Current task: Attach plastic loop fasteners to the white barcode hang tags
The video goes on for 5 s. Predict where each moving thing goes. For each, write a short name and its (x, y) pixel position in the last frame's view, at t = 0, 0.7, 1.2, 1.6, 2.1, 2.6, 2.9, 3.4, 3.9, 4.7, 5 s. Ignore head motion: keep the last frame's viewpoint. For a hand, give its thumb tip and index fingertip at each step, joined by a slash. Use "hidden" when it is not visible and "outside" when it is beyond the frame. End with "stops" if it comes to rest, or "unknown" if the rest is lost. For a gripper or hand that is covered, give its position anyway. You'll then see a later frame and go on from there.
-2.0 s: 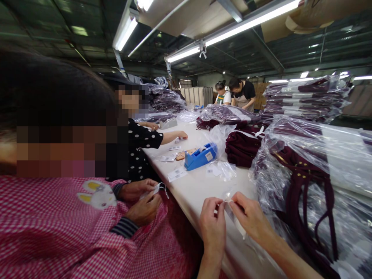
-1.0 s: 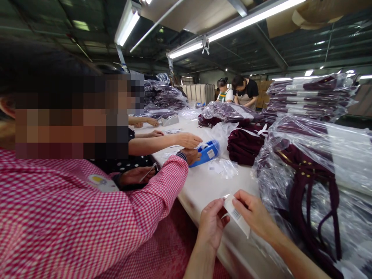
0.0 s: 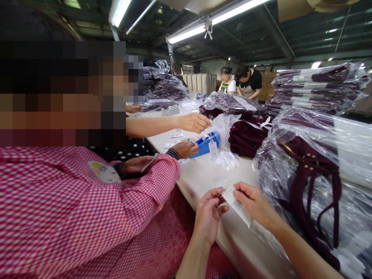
white barcode hang tag with string: (237, 205) (243, 210) (235, 192) (236, 194) (245, 184) (242, 203) (249, 190) (243, 200) (244, 204) (247, 200) (247, 197)
small clear plastic pouch: (224, 191) (228, 204) (230, 224) (223, 224) (226, 212) (225, 216) (223, 216) (223, 209) (227, 217) hidden hidden
left hand: (224, 198)/(223, 193) (229, 205)/(234, 205) (234, 207)/(235, 207) (228, 209)/(222, 196) (224, 206)/(219, 196) (221, 203)/(218, 192) (220, 203)/(217, 193) (221, 204)/(223, 196) (221, 202)/(216, 194) (217, 210)/(213, 188) (227, 213)/(227, 216)
right hand: (234, 193)/(230, 197) (235, 195)/(231, 199) (234, 194)/(234, 199) (235, 193)/(238, 200) (244, 186)/(243, 187) (241, 203)/(230, 199) (247, 193)/(239, 190) (241, 202)/(229, 192) (242, 205)/(232, 199) (245, 200)/(238, 197) (246, 196)/(239, 193)

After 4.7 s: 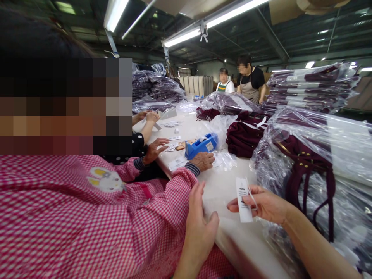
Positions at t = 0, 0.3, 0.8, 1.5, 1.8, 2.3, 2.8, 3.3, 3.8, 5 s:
white barcode hang tag with string: (244, 200) (244, 198) (252, 171) (247, 176) (246, 177) (239, 181) (237, 183) (237, 184) (240, 183) (234, 198)
small clear plastic pouch: hidden hidden (226, 211) (231, 210) (232, 210) (229, 213) (228, 212) (229, 217) (229, 214) (225, 234)
left hand: (215, 212)/(211, 190) (225, 214)/(224, 217) (223, 207)/(220, 213) (228, 205)/(226, 210) (228, 205)/(226, 210) (228, 203)/(221, 205) (231, 203)/(225, 199) (228, 201)/(224, 197) (231, 206)/(224, 191) (226, 208)/(229, 217)
right hand: (242, 201)/(235, 197) (243, 197)/(237, 194) (246, 177)/(247, 178) (240, 179)/(241, 177) (239, 181)/(238, 179) (237, 183)/(234, 183) (236, 184)/(232, 185) (237, 185)/(233, 183) (235, 184)/(234, 185) (248, 185)/(242, 173)

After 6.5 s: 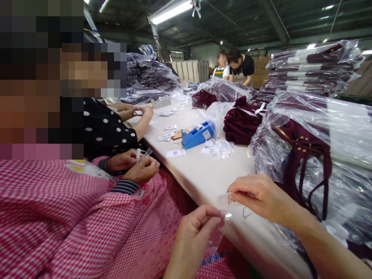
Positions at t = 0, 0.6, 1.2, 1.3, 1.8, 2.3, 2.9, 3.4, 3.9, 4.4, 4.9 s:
white barcode hang tag with string: (230, 200) (232, 198) (233, 199) (233, 199) (235, 200) (234, 202) (234, 199) (233, 204) (233, 206) (234, 206) (237, 206)
left hand: (220, 218)/(223, 220) (222, 216)/(222, 219) (220, 213)/(220, 222) (220, 213)/(220, 222) (220, 213)/(217, 223) (223, 213)/(218, 222) (223, 213)/(215, 223) (224, 215)/(218, 222) (224, 212)/(222, 216) (222, 206)/(222, 213) (223, 207)/(223, 213)

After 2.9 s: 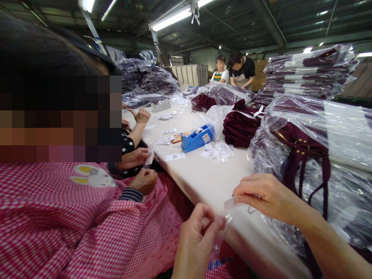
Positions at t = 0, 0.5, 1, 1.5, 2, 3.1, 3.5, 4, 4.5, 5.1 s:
white barcode hang tag with string: (235, 202) (234, 208) (234, 209) (235, 210) (238, 210) (232, 207) (234, 211) (235, 193) (236, 190) (237, 182)
small clear plastic pouch: (220, 235) (220, 236) (221, 236) (221, 234) (222, 232) (223, 215) (223, 216) (222, 193) (222, 188) (219, 170)
left hand: (224, 217)/(216, 227) (225, 218)/(219, 226) (224, 216)/(223, 220) (222, 210)/(223, 217) (224, 211)/(224, 217) (223, 210)/(228, 213) (226, 208)/(222, 185) (227, 186)/(213, 152) (229, 181)/(218, 145) (225, 178)/(226, 177)
right hand: (238, 200)/(238, 203) (234, 204)/(235, 207) (235, 203)/(229, 206) (234, 201)/(229, 207) (237, 203)/(228, 206) (231, 203)/(232, 209) (233, 206)/(225, 203) (234, 189)/(223, 184) (233, 184)/(226, 182) (235, 175)/(232, 171)

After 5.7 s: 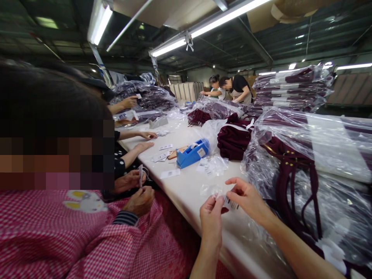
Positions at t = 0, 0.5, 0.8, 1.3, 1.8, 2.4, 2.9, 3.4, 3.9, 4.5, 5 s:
white barcode hang tag with string: (231, 202) (227, 210) (227, 219) (228, 224) (225, 218) (225, 216) (230, 217) (228, 211) (228, 214) stops
small clear plastic pouch: (211, 194) (208, 195) (208, 194) (206, 199) (202, 203) (200, 207) (207, 203) (208, 201) (208, 199) (209, 201) (207, 203)
left hand: (224, 197)/(226, 197) (223, 200)/(225, 202) (222, 205)/(225, 208) (220, 207)/(222, 208) (215, 208)/(216, 199) (213, 206)/(221, 211) (219, 207)/(221, 205) (218, 206)/(221, 214) (217, 205)/(220, 209) (217, 206)/(219, 208) (216, 207)/(219, 211)
right hand: (228, 194)/(225, 186) (225, 198)/(219, 188) (225, 199)/(219, 200) (228, 195)/(227, 202) (222, 203)/(223, 208) (221, 203)/(218, 201) (221, 202)/(219, 206) (222, 196)/(220, 201) (221, 197)/(220, 203) (221, 200)/(223, 207) (220, 202)/(218, 202)

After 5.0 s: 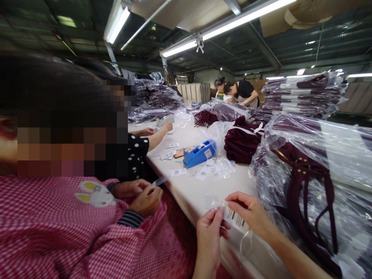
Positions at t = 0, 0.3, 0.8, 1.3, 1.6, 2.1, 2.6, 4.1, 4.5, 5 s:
white barcode hang tag with string: (236, 219) (236, 222) (235, 219) (232, 223) (231, 222) (233, 222) (224, 206) (232, 222) (231, 223) (232, 227)
left hand: (225, 208)/(227, 213) (227, 209)/(226, 210) (226, 209)/(226, 214) (225, 211)/(225, 213) (226, 212)/(226, 215) (226, 210)/(228, 221) (218, 208)/(223, 208) (218, 210)/(221, 214) (217, 208)/(218, 212) (218, 207)/(217, 205)
right hand: (230, 204)/(226, 203) (228, 203)/(227, 210) (230, 200)/(229, 205) (228, 205)/(226, 202) (227, 208)/(219, 205) (228, 210)/(221, 199) (224, 212)/(219, 208) (228, 208)/(224, 208) (227, 209)/(224, 210) (227, 212)/(224, 215)

